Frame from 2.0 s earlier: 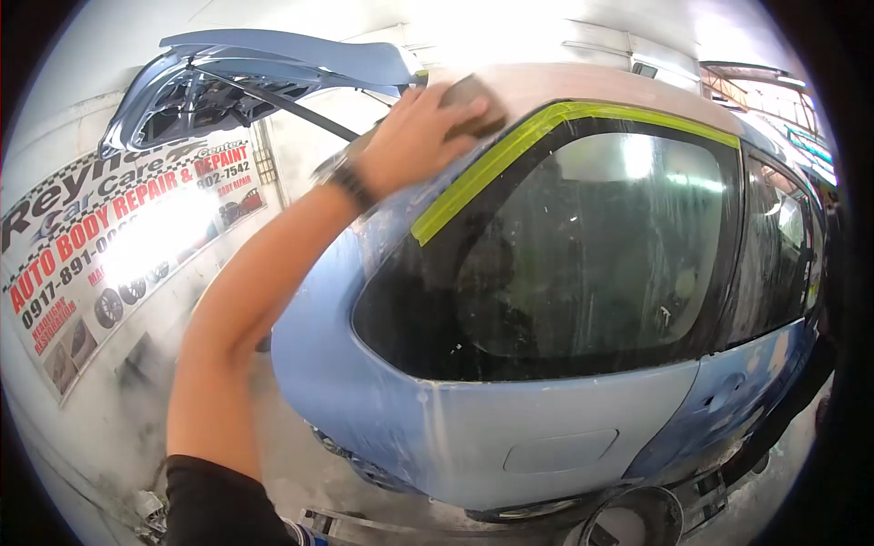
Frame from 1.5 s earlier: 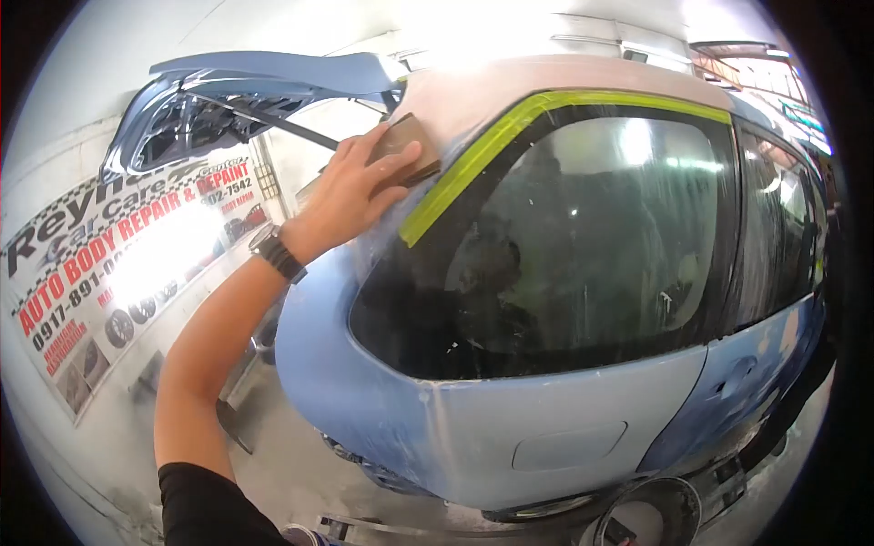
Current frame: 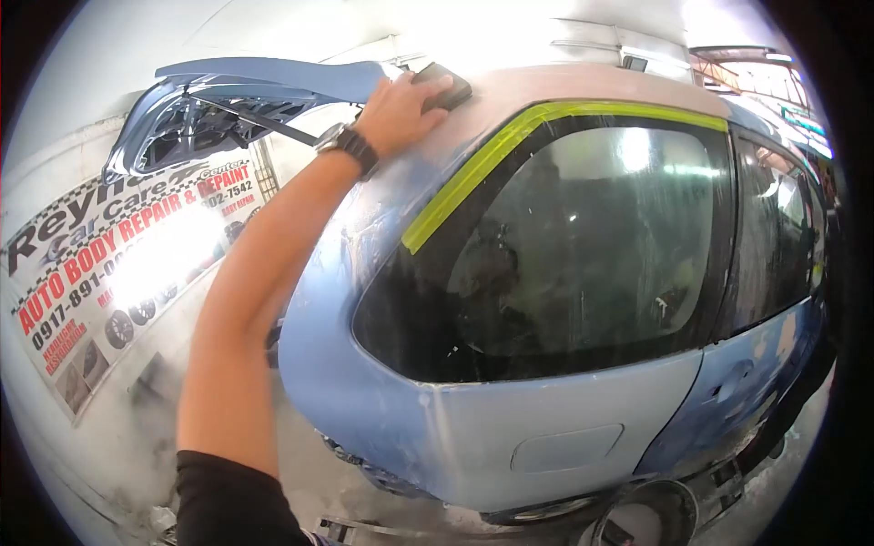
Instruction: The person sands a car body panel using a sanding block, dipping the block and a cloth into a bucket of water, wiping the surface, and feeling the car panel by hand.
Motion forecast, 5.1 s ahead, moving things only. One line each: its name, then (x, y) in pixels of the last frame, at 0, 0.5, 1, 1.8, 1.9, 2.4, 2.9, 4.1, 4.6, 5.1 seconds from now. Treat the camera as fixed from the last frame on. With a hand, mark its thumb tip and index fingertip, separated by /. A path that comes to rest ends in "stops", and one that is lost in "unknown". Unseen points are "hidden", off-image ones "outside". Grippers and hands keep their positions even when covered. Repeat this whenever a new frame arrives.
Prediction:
long brown sanding block: (406, 109) (397, 140) (387, 176) (407, 153) (393, 174) (405, 153) (423, 126) (381, 175) (398, 128) (402, 116)

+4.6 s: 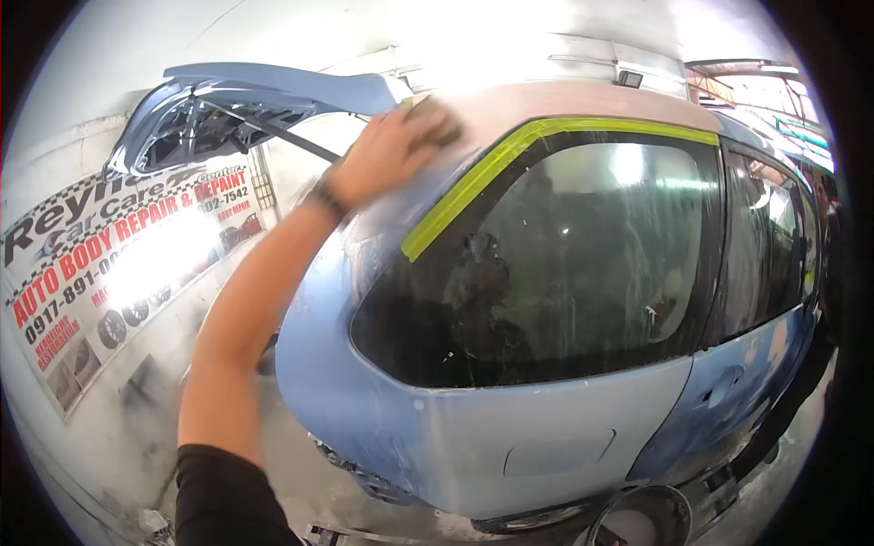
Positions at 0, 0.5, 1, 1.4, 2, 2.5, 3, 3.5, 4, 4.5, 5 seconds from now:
long brown sanding block: (402, 141) (405, 129) (408, 118) (434, 116) (384, 193) (396, 180) (431, 142) (463, 120) (480, 111) (427, 139) (398, 186)

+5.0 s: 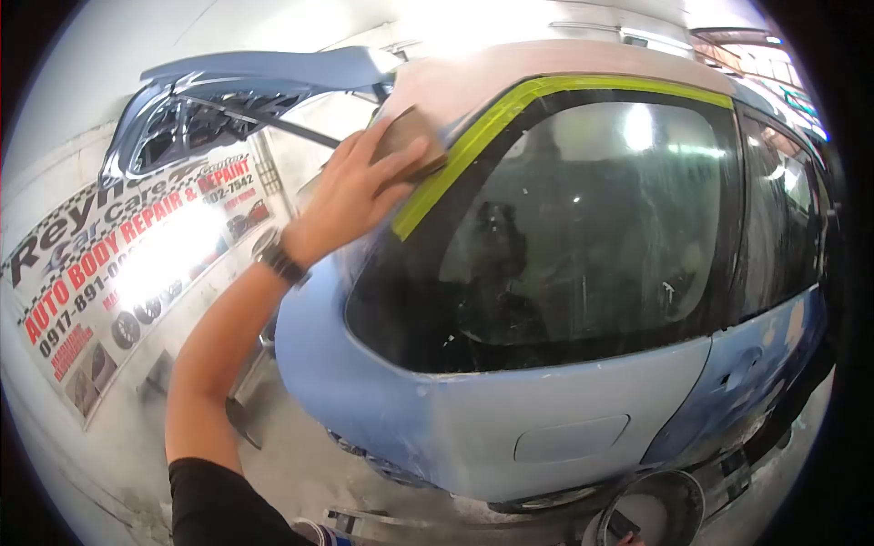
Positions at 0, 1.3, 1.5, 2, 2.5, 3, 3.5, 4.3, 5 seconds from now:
long brown sanding block: (380, 160) (348, 171) (404, 81) (396, 84) (383, 101) (366, 157) (383, 147) (375, 139) (295, 492)
left hand: (409, 170)/(431, 128) (373, 181)/(391, 140) (420, 103)/(430, 67) (418, 99)/(424, 65) (411, 105)/(415, 67) (390, 161)/(410, 117) (414, 165)/(439, 122) (417, 150)/(440, 108) (302, 493)/(293, 470)
right hand: (627, 534)/(638, 529) (631, 525)/(641, 522) (631, 526)/(642, 522) (631, 526)/(642, 522) (631, 527)/(642, 524) (630, 530)/(642, 526) (628, 535)/(638, 531) (624, 536)/(635, 531) (338, 201)/(363, 143)

